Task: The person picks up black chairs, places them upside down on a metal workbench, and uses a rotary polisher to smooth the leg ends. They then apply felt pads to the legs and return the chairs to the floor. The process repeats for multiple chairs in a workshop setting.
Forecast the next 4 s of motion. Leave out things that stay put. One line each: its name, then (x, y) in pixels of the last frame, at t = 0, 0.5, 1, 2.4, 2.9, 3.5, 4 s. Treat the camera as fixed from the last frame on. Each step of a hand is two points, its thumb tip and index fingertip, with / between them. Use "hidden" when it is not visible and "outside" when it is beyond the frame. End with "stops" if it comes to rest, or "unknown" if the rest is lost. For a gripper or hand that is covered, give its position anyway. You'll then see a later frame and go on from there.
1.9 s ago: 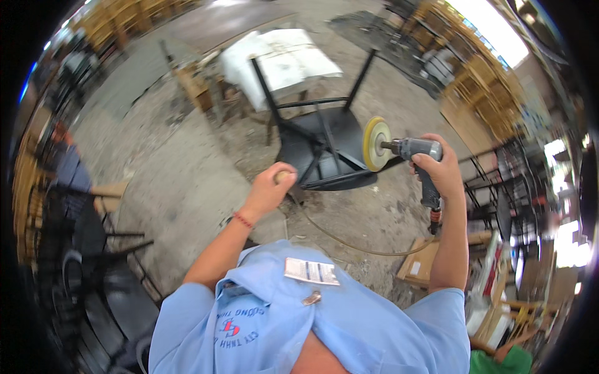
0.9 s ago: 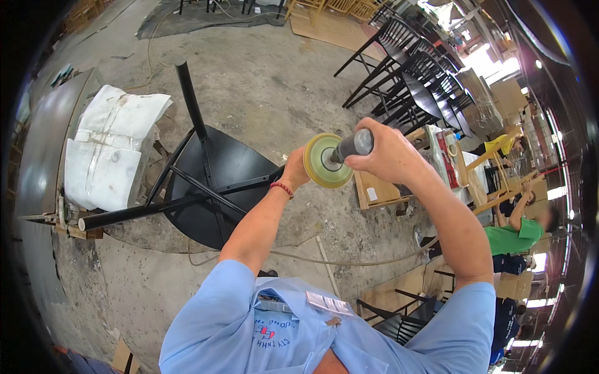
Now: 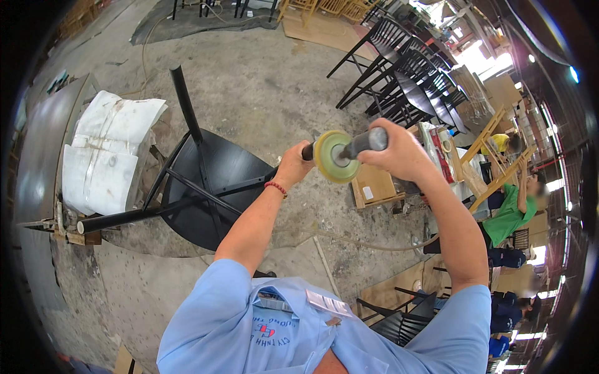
black wooden chair: (211, 189) (211, 189) (213, 190) (210, 186) (231, 191) (231, 191) (235, 196)
rotary polisher with yellow disc: (360, 147) (358, 148) (360, 155) (420, 191) (377, 331) (351, 195) (185, 50)
left hand: (317, 159)/(314, 150) (317, 157)/(313, 150) (319, 160)/(314, 155) (327, 159)/(322, 149) (318, 123)/(315, 122) (164, 57)/(170, 53) (210, 91)/(211, 83)
right hand: (364, 157)/(373, 132) (362, 155)/(372, 135) (363, 163)/(374, 143) (421, 197)/(429, 190) (375, 336)/(387, 329) (337, 205)/(370, 191) (177, 55)/(200, 40)

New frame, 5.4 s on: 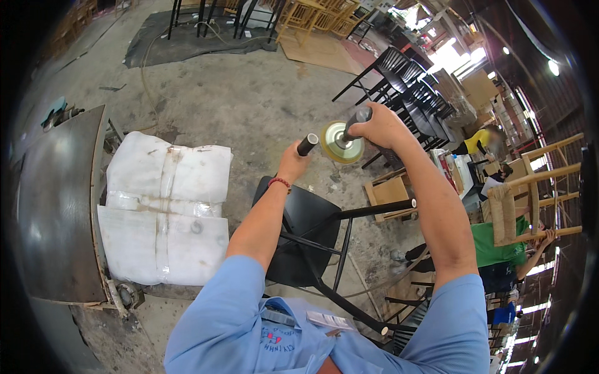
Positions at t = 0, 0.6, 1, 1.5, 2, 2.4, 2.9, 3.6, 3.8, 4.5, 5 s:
rotary polisher with yellow disc: (354, 129) (441, 210) outside outside (216, 323) (156, 222) (148, 211) stops
cream cylindrical hand tool: (117, 297) (117, 297) (117, 297) (117, 297) (117, 297) (118, 293) (130, 310) outside (271, 355) (285, 328) (289, 333)
left hand: (309, 154)/(307, 146) (300, 155)/(295, 146) (252, 180)/(247, 166) (204, 310)/(202, 303) (148, 326)/(140, 326) (137, 302)/(131, 303) (144, 313)/(150, 305) (212, 316)/(214, 295) (262, 314)/(264, 294) (270, 307)/(267, 294) (267, 305)/(266, 293)
right hand: (352, 130)/(366, 117) (437, 219)/(444, 194) outside outside (222, 309)/(218, 299) (166, 206)/(179, 200) (166, 318)/(157, 300) (271, 366)/(287, 359) (262, 337)/(274, 327) (274, 317)/(291, 304) (280, 320)/(298, 317)

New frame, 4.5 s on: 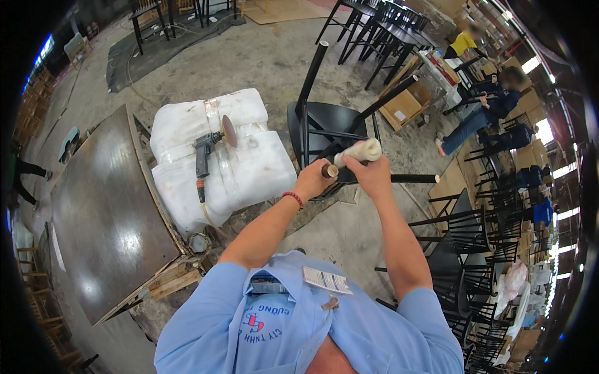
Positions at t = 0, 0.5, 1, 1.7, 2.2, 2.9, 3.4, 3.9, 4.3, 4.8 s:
black wooden chair: (328, 137) (329, 137) (328, 136) (328, 142) (334, 141) (335, 138) (336, 138) stops
cream cylindrical hand tool: (358, 153) (363, 160) (385, 161) (448, 164) (454, 178) (452, 135) (422, 67) (427, 73) (429, 72) (359, 40)
left hand: (337, 178)/(330, 168) (334, 178)/(328, 167) (331, 177)/(324, 168) (322, 168)/(316, 169) (326, 178)/(320, 174) (327, 187)/(322, 180) (320, 182)/(314, 178) (320, 183)/(313, 178) (322, 183)/(315, 177) (326, 181)/(319, 178)
right hand: (345, 161)/(354, 149) (351, 167)/(363, 161) (366, 164)/(373, 158) (438, 162)/(439, 162) (447, 176)/(448, 179) (443, 136)/(446, 137) (415, 68)/(419, 68) (418, 73)/(421, 76) (421, 72)/(423, 73) (348, 41)/(351, 42)

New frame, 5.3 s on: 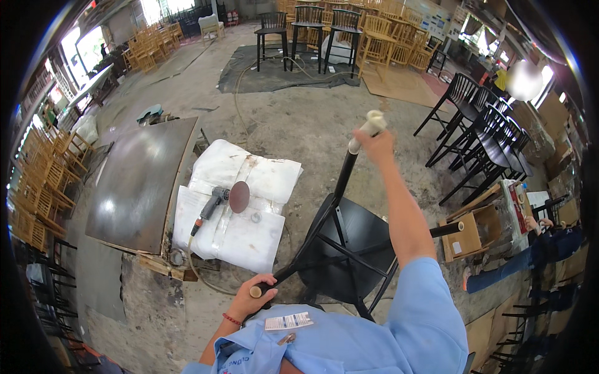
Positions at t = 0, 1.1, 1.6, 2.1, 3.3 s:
black wooden chair: (344, 251) (342, 258) (323, 262) stops
cream cylindrical hand tool: (367, 130) (357, 113) (176, 222) (183, 251) hidden
left hand: (276, 292)/(271, 285) (285, 286)/(279, 274) (212, 327)/(210, 319) outside outside
right hand: (357, 129)/(368, 128) (341, 114)/(348, 107) (185, 220)/(163, 207) (185, 256)/(177, 239) (191, 273)/(196, 265)

